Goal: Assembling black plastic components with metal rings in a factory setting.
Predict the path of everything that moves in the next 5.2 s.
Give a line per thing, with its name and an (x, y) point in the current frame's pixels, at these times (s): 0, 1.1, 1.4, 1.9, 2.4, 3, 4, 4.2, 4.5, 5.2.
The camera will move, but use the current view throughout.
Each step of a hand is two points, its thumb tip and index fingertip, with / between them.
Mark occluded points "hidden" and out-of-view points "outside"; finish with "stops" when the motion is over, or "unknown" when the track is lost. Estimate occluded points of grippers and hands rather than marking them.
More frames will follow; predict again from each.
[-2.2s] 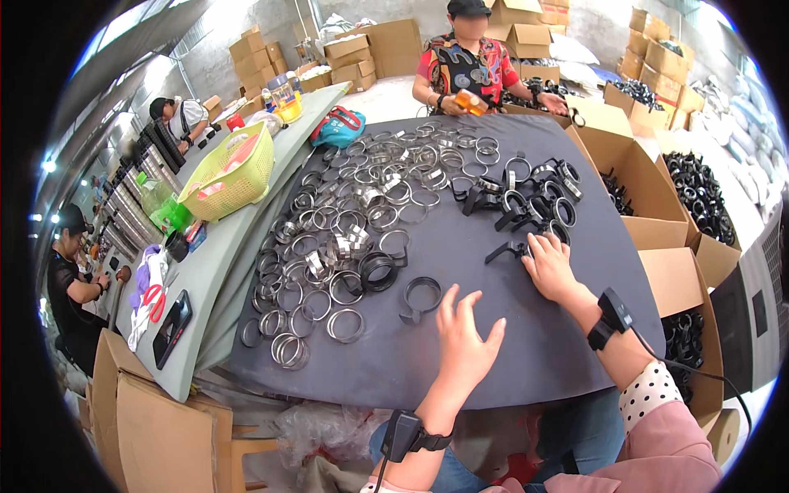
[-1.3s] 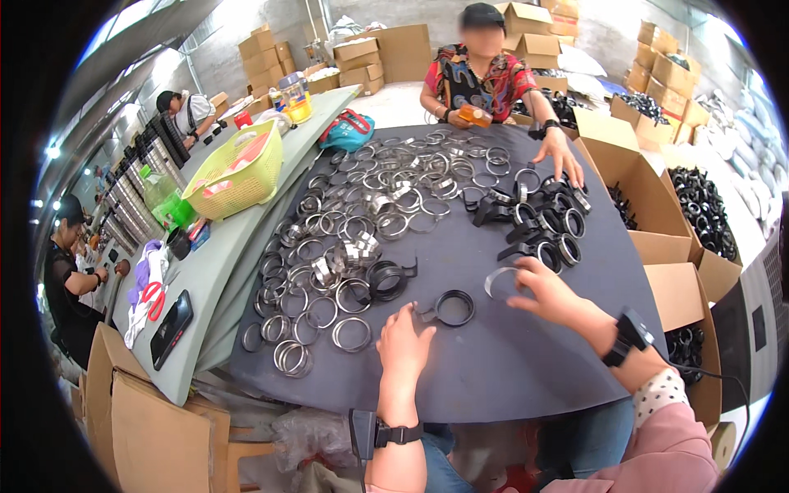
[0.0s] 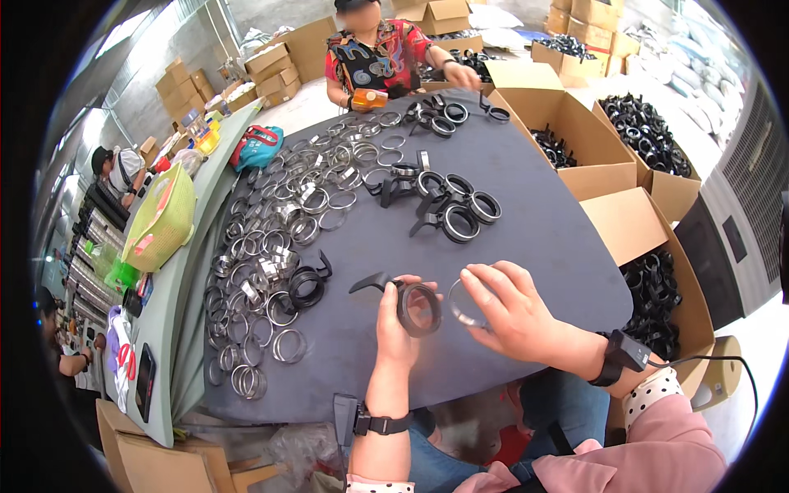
black plastic ring with handle: (417, 308) (415, 313) (412, 318) (410, 343) (419, 222) (437, 224) stops
silver metal ring: (469, 302) (432, 310) (431, 314) (426, 334) (429, 217) (439, 225) stops
black plastic ring with handle: (307, 285) (307, 285) (307, 285) (307, 285) (307, 285) (337, 252) (346, 284) (341, 286) (348, 284) (438, 305)
silver metal ring: hidden hidden hidden hidden hidden (330, 203) (340, 199) (344, 220) (411, 251) (478, 302)
left hand: (391, 285)/(416, 280) (413, 330)/(424, 284) (412, 337)/(423, 285) (418, 356)/(410, 294) (419, 298)/(392, 287) (380, 294)/(371, 287) (392, 302)/(386, 302) (386, 300)/(380, 299) (387, 300)/(381, 299) (448, 335)/(432, 321)
right hand: (482, 320)/(463, 279) (435, 331)/(435, 277) (437, 334)/(434, 281) (437, 347)/(422, 298) (425, 245)/(411, 219) (389, 242)/(385, 255) (366, 219)/(361, 201) (368, 234)/(373, 225) (438, 276)/(445, 269) (495, 315)/(471, 283)

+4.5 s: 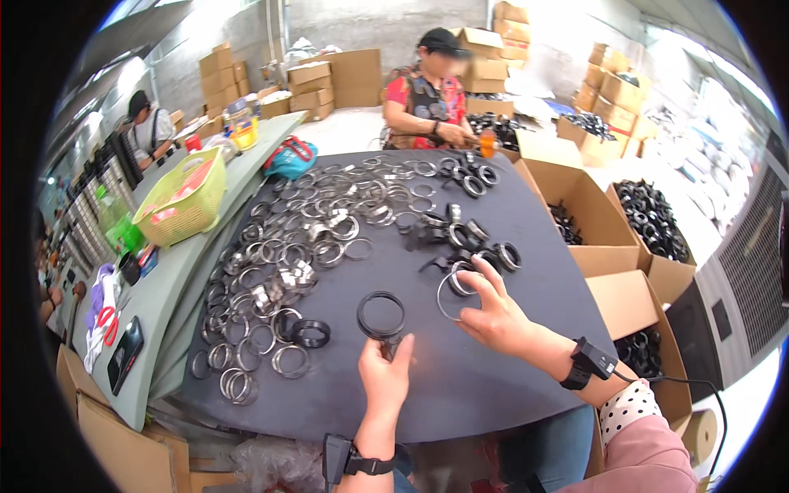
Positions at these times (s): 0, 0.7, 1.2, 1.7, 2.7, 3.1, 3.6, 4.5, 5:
black plastic ring with handle: (381, 316) (455, 351) (457, 359) (455, 361) (450, 311) (445, 259) (459, 250) stops
silver metal ring: (457, 297) (496, 353) (485, 350) (460, 357) (456, 307) (451, 256) (463, 252) stops
left hand: (411, 338)/(402, 335) (456, 380)/(442, 365) (451, 385)/(441, 376) (462, 385)/(450, 379) (428, 356)/(395, 324) (398, 354)/(364, 325) unknown
right hand: (461, 324)/(471, 319) (500, 368)/(486, 336) (479, 367)/(481, 329) (460, 375)/(454, 341) (456, 319)/(455, 291) (449, 264)/(454, 244) (624, 334)/(637, 317) (622, 407)/(620, 419) (612, 407)/(612, 426)

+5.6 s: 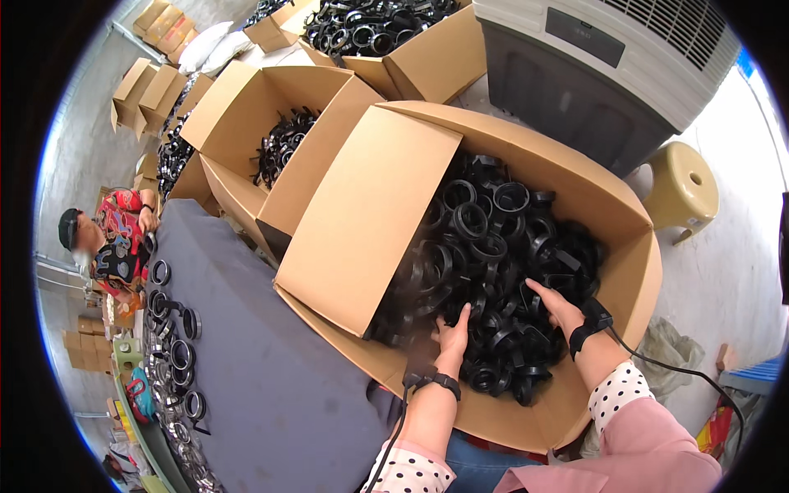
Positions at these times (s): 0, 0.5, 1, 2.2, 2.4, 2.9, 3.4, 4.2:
small bunch of black plastic rings: (508, 328) (523, 334) (538, 314) (230, 440) (229, 432) (241, 435) (231, 442) (231, 442)
large bunch of black plastic rings: hidden hidden hidden hidden hidden hidden (472, 269) (487, 251)
left hand: (469, 306)/(437, 315) (510, 309)/(471, 309) (544, 308)/(504, 293) (191, 467)/(202, 446) (196, 460)/(206, 444) (205, 456)/(209, 451) (275, 394)/(257, 372) (411, 261)/(394, 290)
right hand: (527, 283)/(537, 290) (528, 305)/(527, 298) (548, 310)/(538, 311) (213, 426)/(212, 417) (212, 429)/(222, 409) (201, 445)/(208, 410) (508, 241)/(520, 238) (535, 206)/(545, 208)

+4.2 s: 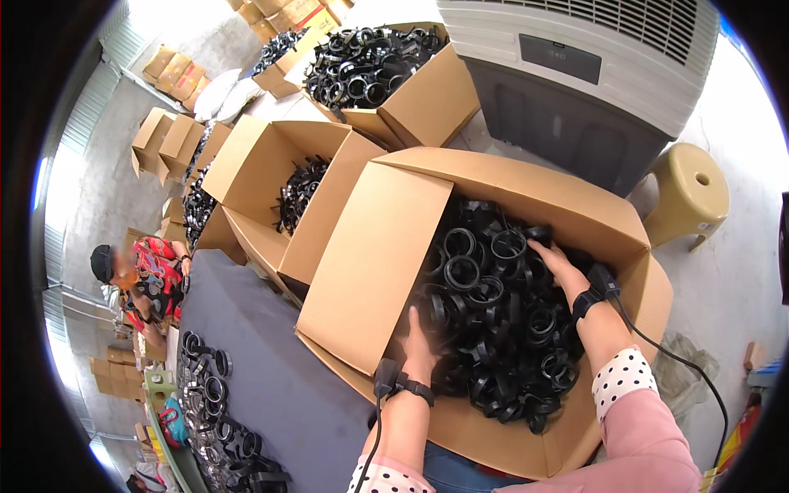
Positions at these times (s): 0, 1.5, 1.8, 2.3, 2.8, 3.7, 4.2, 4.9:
large bunch of black plastic rings: (487, 290) (491, 289) (497, 291) (501, 308) (529, 311) (203, 398) (205, 446) (233, 432)
left hand: (412, 308)/(403, 332) (469, 322)/(458, 318) (482, 331)/(467, 323) (489, 353)/(474, 339) (503, 356)/(484, 332) (180, 453)/(186, 422) (193, 485)/(198, 476) (213, 467)/(221, 467)
right hand: (529, 242)/(544, 239) (520, 265)/(522, 274) (520, 283)/(521, 283) (532, 319)/(524, 307) (547, 309)/(528, 294) (171, 430)/(182, 424) (189, 462)/(205, 463) (219, 440)/(233, 435)

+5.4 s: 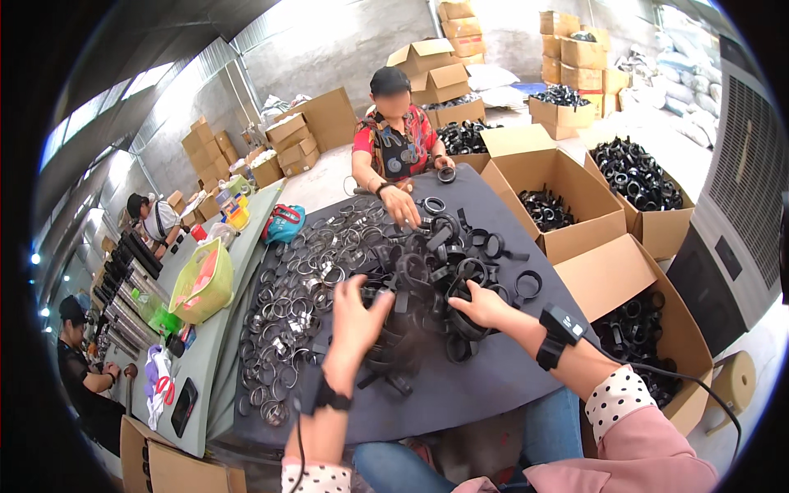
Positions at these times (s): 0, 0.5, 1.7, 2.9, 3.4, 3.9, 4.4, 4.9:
open cardboard box of black plastic parts: (631, 327) (631, 327) (626, 328) (612, 328) (615, 327) (615, 327) (620, 329) (621, 329)
left hand: (390, 303)/(361, 286) (425, 362)/(412, 329) (482, 377)/(485, 353) (465, 392)/(465, 359) (464, 386)/(457, 355) (464, 384)/(452, 354) (460, 394)/(455, 362) (464, 391)/(457, 359)
right hand: (449, 301)/(469, 289) (524, 252)/(542, 235) (545, 291)/(552, 283) (533, 298)/(529, 295) (532, 313)/(526, 312) (536, 287)/(537, 282) (545, 312)/(551, 297) (542, 321)/(530, 298)

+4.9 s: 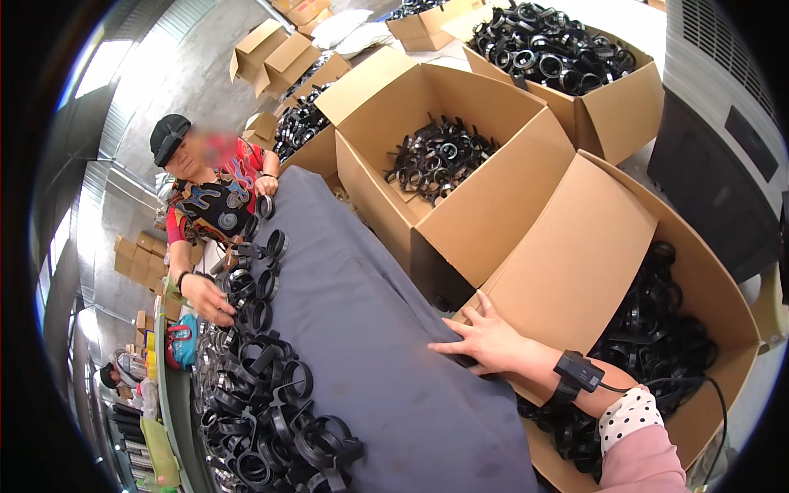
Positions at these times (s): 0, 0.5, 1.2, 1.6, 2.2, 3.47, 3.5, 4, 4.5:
open cardboard box of black plastic parts: (616, 314) (603, 309) (616, 315) (621, 279) stops
black plastic handle ring with metal band: hidden hidden hidden hidden hidden (454, 282) (456, 289) outside outside
right hand: (472, 369)/(434, 351) (458, 390)/(442, 383) (450, 369)/(445, 342) (430, 279)/(445, 280) (456, 289)/(466, 282) (438, 297)/(459, 296) (441, 305)/(462, 302) outside outside

